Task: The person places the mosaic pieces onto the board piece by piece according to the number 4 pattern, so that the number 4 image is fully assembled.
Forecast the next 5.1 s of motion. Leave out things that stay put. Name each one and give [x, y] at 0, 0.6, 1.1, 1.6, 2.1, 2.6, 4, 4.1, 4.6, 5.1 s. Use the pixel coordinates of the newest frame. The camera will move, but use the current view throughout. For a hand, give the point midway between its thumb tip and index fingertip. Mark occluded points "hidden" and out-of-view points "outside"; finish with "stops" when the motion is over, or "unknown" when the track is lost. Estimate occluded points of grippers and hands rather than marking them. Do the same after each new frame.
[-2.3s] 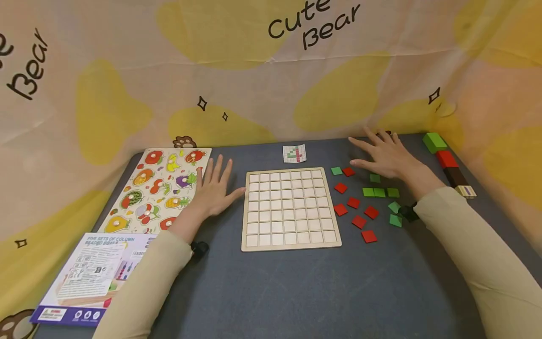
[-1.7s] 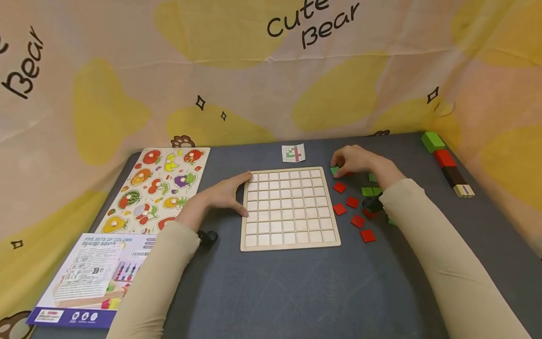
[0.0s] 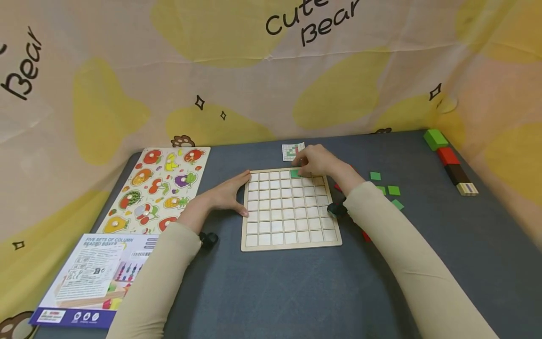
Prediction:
green square tile: [375, 176] [374, 176] [372, 173] [299, 171] [285, 183] stops
lime green square tile: [394, 190] [394, 190] [394, 190] [394, 190] [394, 190] [394, 190] [386, 179] [373, 170] [289, 179] [274, 191]
right hand: [294, 170] [370, 174] [369, 173] [297, 170] [281, 181] [295, 176] [382, 179] [369, 171] [286, 176] [271, 188]

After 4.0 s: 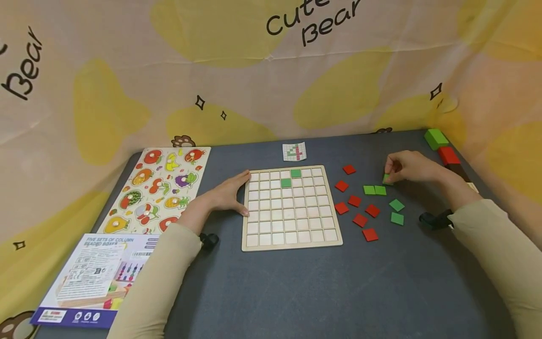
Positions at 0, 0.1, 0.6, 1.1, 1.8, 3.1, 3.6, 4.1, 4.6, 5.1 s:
lime green square tile: [387, 179] [374, 170] [290, 179] [275, 191] stops
lime green square tile: [369, 189] [369, 189] [369, 189] [369, 189] [369, 189] [351, 179] [278, 189] [264, 204] stops
right hand: [382, 179] [370, 171] [287, 177] [271, 188] [280, 183] [350, 180] [276, 189] [260, 202] [269, 195] [364, 188]

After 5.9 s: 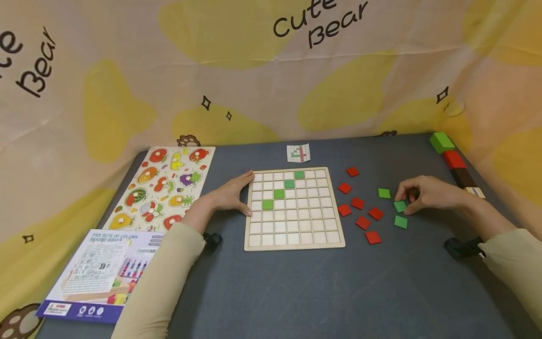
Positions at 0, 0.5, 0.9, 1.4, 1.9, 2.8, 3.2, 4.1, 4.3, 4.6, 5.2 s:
green square tile: [401, 206] [347, 188] [283, 200] [268, 215] stops
lime green square tile: [384, 193] [384, 193] [384, 193] [384, 193] [384, 193] [384, 193] [383, 192] [294, 203] [282, 207] [279, 214] [280, 214]
right hand: [398, 208] [345, 190] [281, 198] [264, 212] [274, 206] [384, 192] [383, 193] [291, 200] [280, 204] [276, 212] [292, 202]

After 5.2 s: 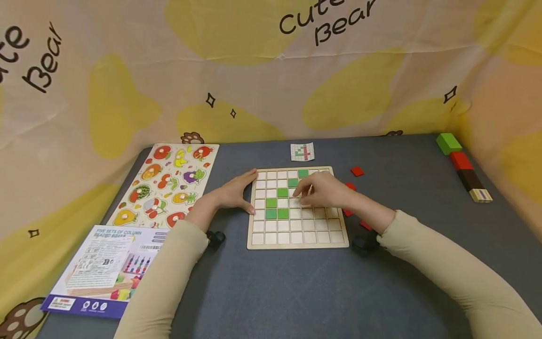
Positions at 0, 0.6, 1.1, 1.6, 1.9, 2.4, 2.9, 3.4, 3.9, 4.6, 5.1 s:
green square tile: [406, 222] [406, 222] [406, 222] [397, 215] [397, 213] [352, 193] [296, 212] stops
red square tile: [357, 171] [357, 171] [357, 171] [357, 171] [357, 171] [357, 171] [357, 171] [357, 171] [357, 171] [350, 165] [304, 180]
right hand: [296, 201] [387, 212] [401, 226] [390, 210] [398, 215] [351, 195] [293, 210] [293, 212] [348, 169] [348, 167] [302, 177]

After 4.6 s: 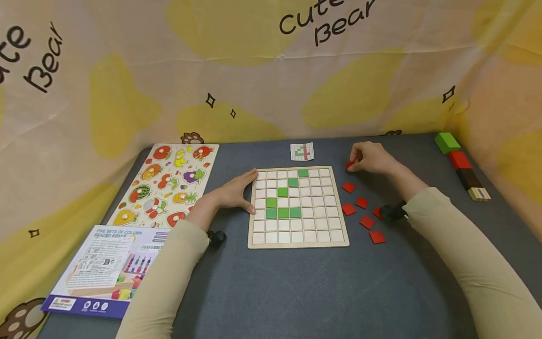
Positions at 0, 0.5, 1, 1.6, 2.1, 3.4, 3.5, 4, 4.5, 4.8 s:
red square tile: [350, 165] [305, 179] stops
red square tile: [349, 187] [349, 187] [349, 187] [349, 187] [350, 185] [305, 191] stops
red square tile: [349, 209] [349, 209] [349, 209] [349, 209] [349, 209] [349, 209] [349, 209] [348, 208] [332, 192] [310, 198]
right hand: [348, 166] [303, 177] [304, 180] [346, 183] [348, 183] [316, 194] [326, 194] [348, 210] [331, 193] [309, 196]

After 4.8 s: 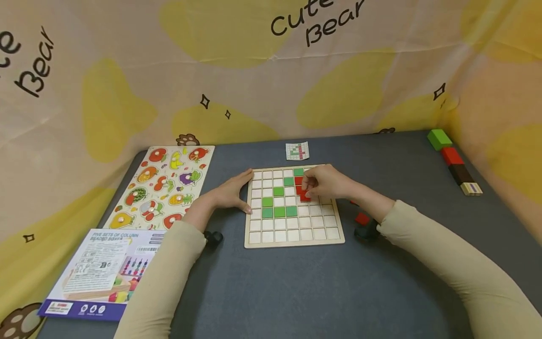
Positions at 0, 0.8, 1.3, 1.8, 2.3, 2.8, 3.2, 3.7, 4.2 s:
red square tile: [356, 201] [356, 201] [356, 200] [345, 186] [305, 207] stops
red square tile: [374, 210] [374, 210] [374, 210] [374, 210] [374, 210] [374, 210] [374, 210] [374, 210] [369, 199]
right hand: [304, 195] [311, 201] [353, 200] [345, 186] [303, 204] [302, 212] [336, 202] [372, 210] [367, 200]

